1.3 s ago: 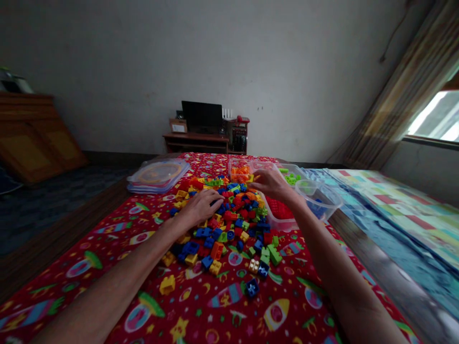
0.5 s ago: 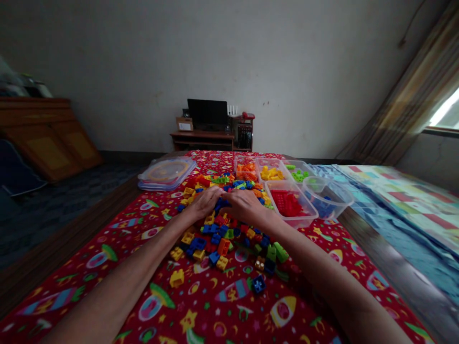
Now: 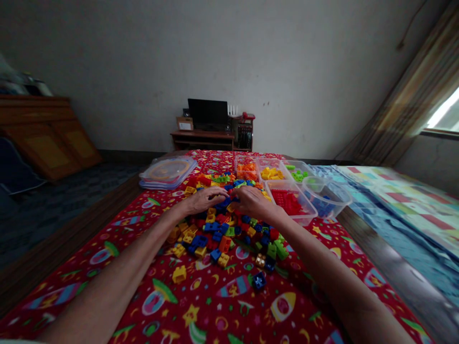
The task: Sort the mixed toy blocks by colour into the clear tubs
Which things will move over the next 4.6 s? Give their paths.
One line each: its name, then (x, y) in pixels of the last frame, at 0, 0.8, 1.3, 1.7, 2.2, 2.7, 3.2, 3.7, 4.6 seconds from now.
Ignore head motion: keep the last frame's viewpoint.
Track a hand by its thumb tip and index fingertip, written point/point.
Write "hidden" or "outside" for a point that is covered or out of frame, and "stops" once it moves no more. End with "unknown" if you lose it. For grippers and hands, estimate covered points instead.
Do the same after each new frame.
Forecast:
small blue block: (231, 193) (324, 163) hidden hidden hidden hidden hidden hidden hidden
blue block: hidden hidden hidden (237, 182) (311, 165) (313, 168) hidden hidden hidden
blue block: hidden hidden hidden hidden hidden (226, 192) (239, 190) (316, 168) hidden
left hand: (227, 199)/(229, 199) (228, 200)/(228, 196) (228, 190)/(220, 200) (236, 186)/(234, 198) (219, 209)/(221, 208) (229, 192)/(227, 193) (239, 192)/(236, 201) (228, 203)/(233, 199) (241, 191)/(235, 182)
right hand: (234, 204)/(231, 198) (321, 165)/(316, 165) (274, 172)/(272, 175) (242, 187)/(241, 186) (315, 173)/(308, 169) (310, 170)/(305, 170) (240, 195)/(239, 195) (313, 171)/(311, 167) (240, 196)/(240, 193)

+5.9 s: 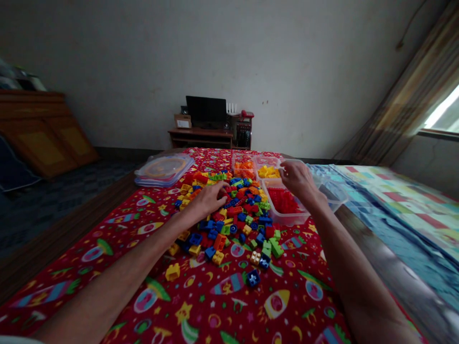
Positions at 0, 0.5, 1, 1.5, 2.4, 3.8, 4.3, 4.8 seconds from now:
small yellow block: hidden hidden hidden hidden hidden (217, 189) (232, 191) (267, 159)
left hand: (226, 197)/(231, 189) (239, 191)/(236, 183) (223, 207)/(222, 209) (229, 195)/(228, 200) (222, 186)/(220, 195) (219, 186)/(219, 185) (236, 194)/(228, 193) (215, 192)/(213, 196)
right hand: (282, 171)/(278, 170) (238, 195)/(235, 196) (275, 184)/(275, 183) (259, 187)/(259, 192) (269, 175)/(266, 178) (277, 177)/(275, 186) (234, 202)/(235, 202) (264, 163)/(268, 166)

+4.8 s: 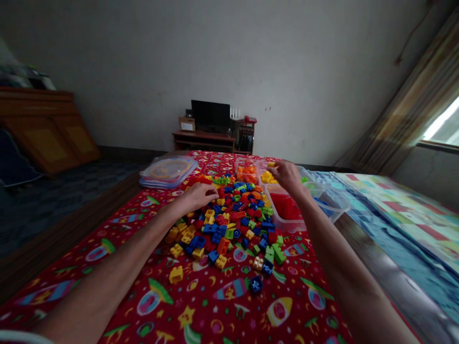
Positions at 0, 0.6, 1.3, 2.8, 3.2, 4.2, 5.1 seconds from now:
small yellow block: hidden hidden hidden (245, 193) (271, 170) hidden hidden
left hand: (219, 196)/(217, 199) (228, 204)/(226, 198) (224, 202)/(228, 197) (222, 200)/(227, 205) (219, 195)/(225, 200) (225, 191)/(228, 192) (220, 186)/(225, 186)
right hand: (268, 169)/(272, 172) (243, 192)/(242, 198) (242, 201)/(239, 205) (255, 197)/(249, 202) (273, 171)/(267, 172) (244, 199)/(242, 203) (261, 180)/(259, 177)

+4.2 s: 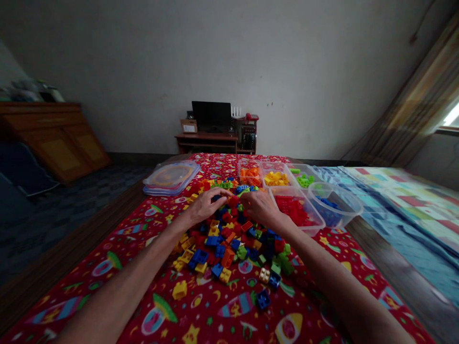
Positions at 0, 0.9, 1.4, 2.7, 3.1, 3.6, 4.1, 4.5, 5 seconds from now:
left hand: (227, 198)/(230, 197) (222, 193)/(227, 192) (223, 200)/(227, 201) (222, 199)/(224, 185) (231, 201)/(234, 199) (222, 209)/(227, 204) (225, 199)/(226, 195) (229, 203)/(230, 199) (232, 206)/(229, 206)
right hand: (248, 205)/(245, 209) (264, 184)/(262, 180) (268, 188)/(263, 192) (245, 201)/(242, 199) (249, 204)/(246, 208) (273, 170)/(274, 162) (239, 206)/(233, 204) (245, 207)/(230, 195) (237, 206)/(235, 201)

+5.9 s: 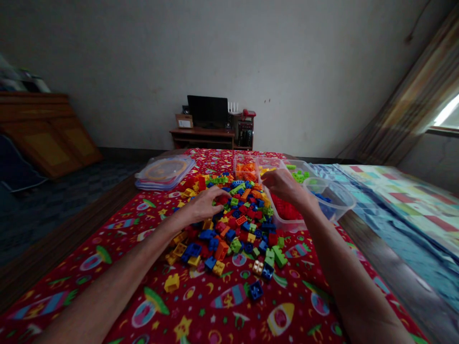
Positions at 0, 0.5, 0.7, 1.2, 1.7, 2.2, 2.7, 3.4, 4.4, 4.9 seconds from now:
green block: hidden hidden hidden hidden hidden hidden hidden hidden (236, 196) (253, 185)
left hand: (222, 206)/(230, 200) (230, 200)/(227, 190) (231, 201)/(229, 191) (224, 213)/(229, 203) (211, 214)/(213, 205) (220, 197)/(220, 192) (225, 196)/(225, 191) (285, 298)/(298, 271) (231, 206)/(234, 194) (227, 202)/(229, 202)
right hand: (269, 184)/(262, 187) (229, 202)/(224, 195) (229, 200)/(228, 197) (277, 182)/(276, 181) (257, 186)/(256, 190) (232, 203)/(233, 202) (245, 189)/(250, 190) (295, 161)/(289, 158) (242, 200)/(234, 196) (250, 185)/(255, 190)

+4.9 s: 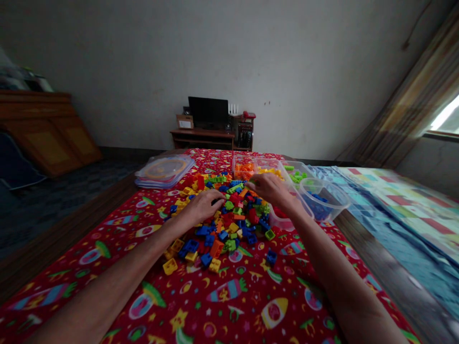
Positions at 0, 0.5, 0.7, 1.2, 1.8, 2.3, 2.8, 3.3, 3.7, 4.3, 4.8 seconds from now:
green block: (250, 184) (297, 165) hidden hidden hidden hidden hidden hidden hidden hidden hidden
green block: hidden hidden hidden hidden hidden (250, 185) (293, 158) hidden hidden hidden hidden
green block: hidden hidden hidden hidden hidden hidden hidden hidden (243, 183) (287, 168) (295, 176)
left hand: (224, 200)/(227, 201) (225, 200)/(227, 203) (225, 200)/(226, 203) (223, 200)/(226, 204) (223, 201)/(225, 200) (224, 203)/(228, 199) (224, 205)/(227, 197) (224, 202)/(226, 179) (226, 203)/(229, 189) (233, 212)/(239, 211) (233, 199)/(229, 196)
right hand: (247, 184)/(253, 189) (294, 165)/(294, 160) (268, 177)/(265, 182) (234, 211)/(230, 206) (232, 202)/(241, 201) (247, 190)/(251, 191) (294, 160)/(296, 159) (221, 197)/(229, 201) (244, 187)/(243, 188) (286, 167)/(286, 168) (298, 178)/(294, 179)

